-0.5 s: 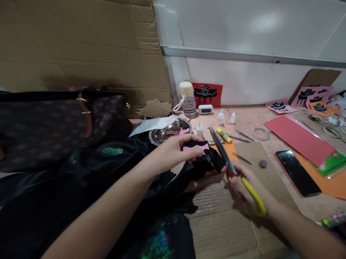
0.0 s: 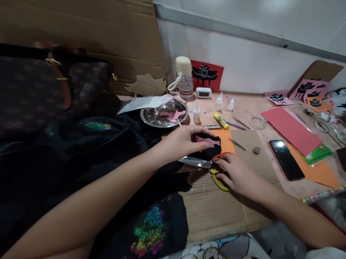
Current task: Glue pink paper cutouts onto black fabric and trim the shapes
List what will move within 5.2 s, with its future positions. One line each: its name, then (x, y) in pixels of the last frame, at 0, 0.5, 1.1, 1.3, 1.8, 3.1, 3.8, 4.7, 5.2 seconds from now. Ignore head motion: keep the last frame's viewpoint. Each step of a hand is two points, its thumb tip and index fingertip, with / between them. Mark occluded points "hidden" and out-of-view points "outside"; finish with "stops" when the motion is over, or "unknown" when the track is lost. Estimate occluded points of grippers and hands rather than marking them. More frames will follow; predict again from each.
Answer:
pink bat-shaped paper cutout: (209, 143) (219, 147) (215, 155) (215, 156) (215, 156) (214, 158) (215, 157) (213, 157) (212, 159)
small black fabric piece: (212, 150) (221, 142) (216, 152) (217, 152) (216, 152) (215, 154) (215, 161) (215, 162) (215, 164)
left hand: (215, 145)/(215, 140) (221, 150)/(219, 145) (211, 151)/(207, 156) (211, 151)/(207, 157) (211, 154)/(208, 157) (209, 151)/(208, 158) (211, 153)/(209, 158) (212, 155)/(209, 159) (210, 152)/(209, 157)
right hand: (220, 173)/(212, 163) (220, 146)/(224, 151) (218, 155)/(219, 153) (217, 156)/(220, 158) (217, 156)/(221, 159) (217, 158)/(219, 160) (215, 158)/(218, 161) (217, 158)/(217, 160) (215, 162)/(217, 165)

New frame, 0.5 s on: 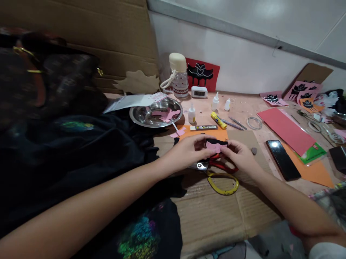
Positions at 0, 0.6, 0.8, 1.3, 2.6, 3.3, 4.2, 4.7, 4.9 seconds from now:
pink bat-shaped paper cutout: (215, 147) (211, 157) (211, 158) (211, 157) (211, 159) (211, 158) (209, 158) (209, 161) (208, 161)
small black fabric piece: (217, 142) (212, 153) (213, 153) (212, 153) (212, 155) (211, 162) (212, 164) (211, 166) (210, 167)
left hand: (218, 151)/(216, 145) (207, 152)/(203, 157) (207, 152)/(203, 159) (207, 155)/(204, 159) (205, 152)/(204, 159) (207, 154)/(205, 160) (209, 156)/(205, 160) (206, 153)/(205, 158) (206, 154)/(205, 160)
right hand: (217, 147)/(221, 152) (215, 156)/(216, 154) (214, 157)/(217, 160) (213, 157)/(218, 160) (213, 160)/(215, 162) (212, 159)/(215, 162) (213, 159)/(214, 162) (211, 163)/(213, 167) (211, 164)/(212, 167)

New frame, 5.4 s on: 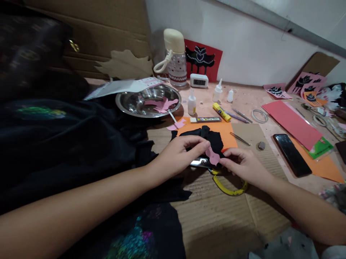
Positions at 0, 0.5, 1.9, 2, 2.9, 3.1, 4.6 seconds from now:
red and yellow handled scissors: (212, 170) (212, 170) (212, 170) (212, 170) (212, 150) (206, 142) (205, 141)
small black fabric piece: (216, 163) (217, 164) (209, 175) (210, 183) (210, 188) (209, 180) (212, 179)
clear glue bottle with yellow label: (192, 104) (192, 104) (192, 104) (192, 104) (192, 104) (192, 104) (226, 184)
left hand: (212, 144)/(209, 156) (211, 146)/(209, 157) (197, 177)/(206, 181) (195, 183)/(206, 186) (200, 188)/(207, 190) (197, 182)/(208, 183) (210, 191)/(205, 191)
right hand: (218, 160)/(218, 165) (218, 161)/(217, 164) (241, 129)/(237, 129) (247, 125)/(242, 123) (221, 162)/(210, 146) (219, 153)/(207, 141) (218, 189)/(215, 191)

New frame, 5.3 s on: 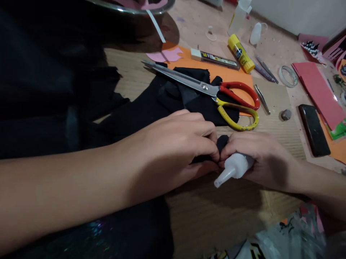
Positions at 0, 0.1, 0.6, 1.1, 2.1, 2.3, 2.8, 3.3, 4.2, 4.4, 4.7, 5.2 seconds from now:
clear glue bottle with yellow label: (239, 165) (239, 165) (239, 164) (242, 166) (250, 154) (255, 159) (275, 149) (258, 144) (266, 146) (262, 148) (256, 149) (255, 150)
left hand: (216, 155)/(214, 166) (216, 156)/(215, 165) (215, 158)/(213, 166) (214, 159)/(213, 167) (216, 154)/(213, 163) (219, 154)/(215, 164) (218, 151)/(214, 162) (217, 153)/(214, 161) (217, 153)/(215, 160) stops
right hand: (222, 165)/(222, 166) (221, 165)/(222, 166) (224, 166)/(223, 166) (227, 167)/(225, 167) (240, 172)/(234, 146) (256, 183)/(245, 158) (274, 165)/(243, 154) (256, 131)/(236, 145) (246, 152)/(244, 144) (243, 150)/(236, 152) (233, 154)/(232, 154) (230, 157)/(232, 156)

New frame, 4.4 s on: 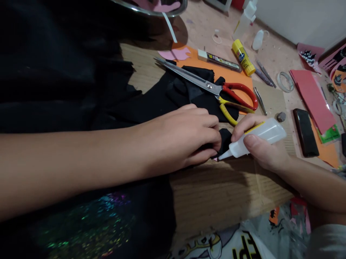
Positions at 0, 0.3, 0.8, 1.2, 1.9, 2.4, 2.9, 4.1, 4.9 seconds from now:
clear glue bottle with yellow label: (257, 137) (253, 139) (252, 139) (258, 142) (265, 145) (257, 143) (256, 144) (254, 143) (267, 145)
right hand: (241, 138)/(234, 145) (233, 141)/(231, 146) (230, 144)/(231, 148) (248, 153)/(236, 152) (248, 163)/(237, 156) (236, 154)/(227, 159) (238, 159)/(227, 160) (234, 156)/(226, 159) (244, 171)/(244, 149)

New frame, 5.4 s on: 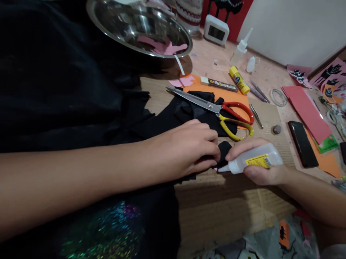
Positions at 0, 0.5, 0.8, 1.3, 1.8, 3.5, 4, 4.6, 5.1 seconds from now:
small black fabric piece: (224, 152) (224, 150) (224, 150) (224, 149) (224, 148) (224, 148) (225, 151) (230, 150) (224, 139)
clear glue bottle with yellow label: (254, 159) (248, 150) (247, 150) (246, 150) (244, 150) (244, 152) (246, 198) (297, 90) (300, 67)
left hand: (216, 160)/(214, 164) (216, 160)/(216, 164) (218, 160)/(217, 163) (217, 158)/(216, 162) (218, 158)/(217, 162) (217, 158)/(217, 161) (217, 159)/(214, 162) (220, 154)/(218, 159) (222, 140)/(213, 143)
right hand: (234, 175)/(229, 167) (232, 156)/(231, 156) (233, 157)/(230, 157) (233, 158)/(228, 157) (232, 157)/(227, 158) (225, 162)/(225, 159) (208, 211)/(225, 190) (316, 93)/(286, 78) (305, 59)/(298, 62)

